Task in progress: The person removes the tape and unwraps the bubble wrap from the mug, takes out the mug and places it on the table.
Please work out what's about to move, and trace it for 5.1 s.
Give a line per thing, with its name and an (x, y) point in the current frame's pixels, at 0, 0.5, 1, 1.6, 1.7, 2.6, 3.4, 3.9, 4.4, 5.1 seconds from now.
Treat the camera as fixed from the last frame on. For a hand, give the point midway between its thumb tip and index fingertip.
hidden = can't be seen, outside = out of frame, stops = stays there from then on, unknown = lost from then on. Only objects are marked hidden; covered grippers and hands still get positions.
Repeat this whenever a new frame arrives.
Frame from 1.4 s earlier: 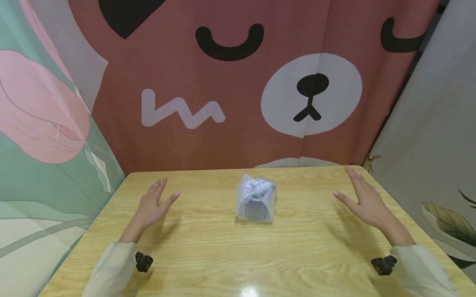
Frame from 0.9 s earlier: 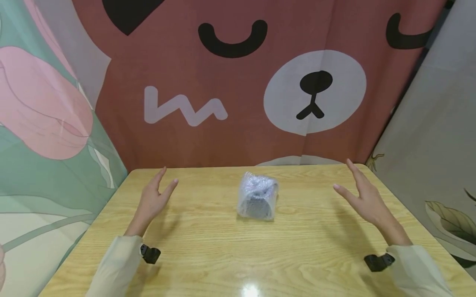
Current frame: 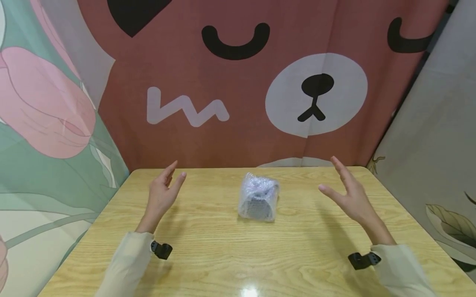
left hand: (182, 167) (193, 165) (205, 164) (219, 167) (222, 168) (245, 178) (253, 184) (247, 182) (243, 180) (239, 179)
right hand: (329, 172) (316, 174) (308, 177) (297, 183) (295, 184) unknown

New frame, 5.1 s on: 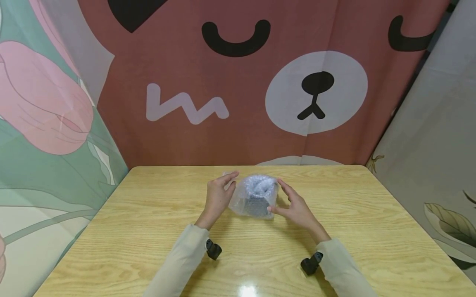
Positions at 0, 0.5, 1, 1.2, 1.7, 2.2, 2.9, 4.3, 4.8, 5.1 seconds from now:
left hand: (239, 177) (237, 178) (234, 177) (232, 177) (228, 176) (225, 174) (217, 174) (206, 178) (203, 180) (202, 181)

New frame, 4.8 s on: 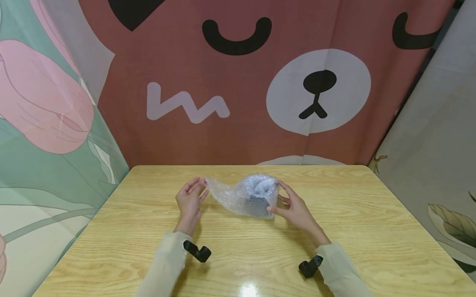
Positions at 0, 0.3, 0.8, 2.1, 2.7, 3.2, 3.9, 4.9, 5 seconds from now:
left hand: (204, 179) (202, 181) (201, 181) (207, 174) (226, 176) (238, 182) (249, 188) (255, 185) (255, 185)

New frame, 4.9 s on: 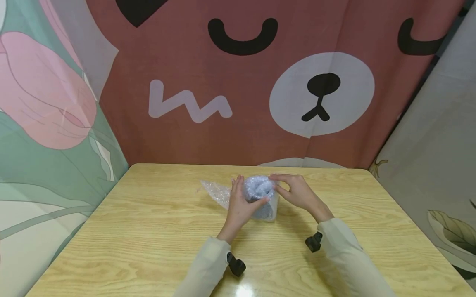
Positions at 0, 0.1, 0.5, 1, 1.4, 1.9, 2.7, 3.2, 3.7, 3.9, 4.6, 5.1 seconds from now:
right hand: (273, 183) (273, 183) (272, 184) (272, 184) (273, 182) (273, 180) (265, 186) (266, 185) (267, 182) (267, 179) (269, 172) (268, 178)

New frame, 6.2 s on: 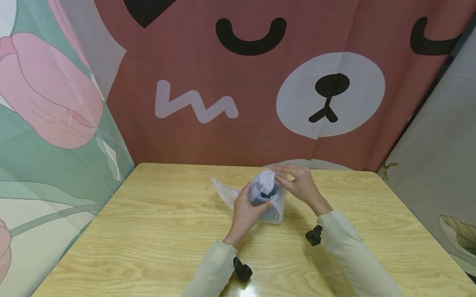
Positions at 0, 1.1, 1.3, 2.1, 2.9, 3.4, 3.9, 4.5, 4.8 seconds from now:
clear bubble wrap sheet: (263, 196) (263, 192) (263, 192) (264, 189) (263, 188) (263, 187) (263, 186) (263, 182) (263, 181)
right hand: (275, 174) (283, 164) (284, 169) stops

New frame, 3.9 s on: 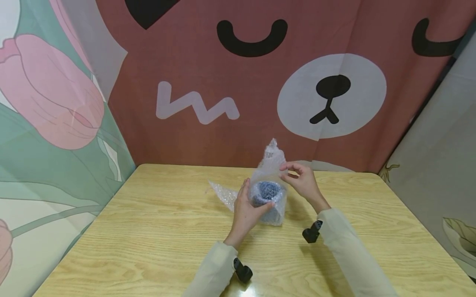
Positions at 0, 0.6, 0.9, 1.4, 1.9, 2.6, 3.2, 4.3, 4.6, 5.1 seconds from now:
clear bubble wrap sheet: (264, 187) (264, 183) (264, 183) (263, 183) (262, 182) (260, 183) (259, 183) (258, 182) stops
right hand: (283, 173) (282, 172) (282, 172) (283, 173) (282, 173) (282, 175) (282, 176) (271, 176) (261, 185) (258, 191)

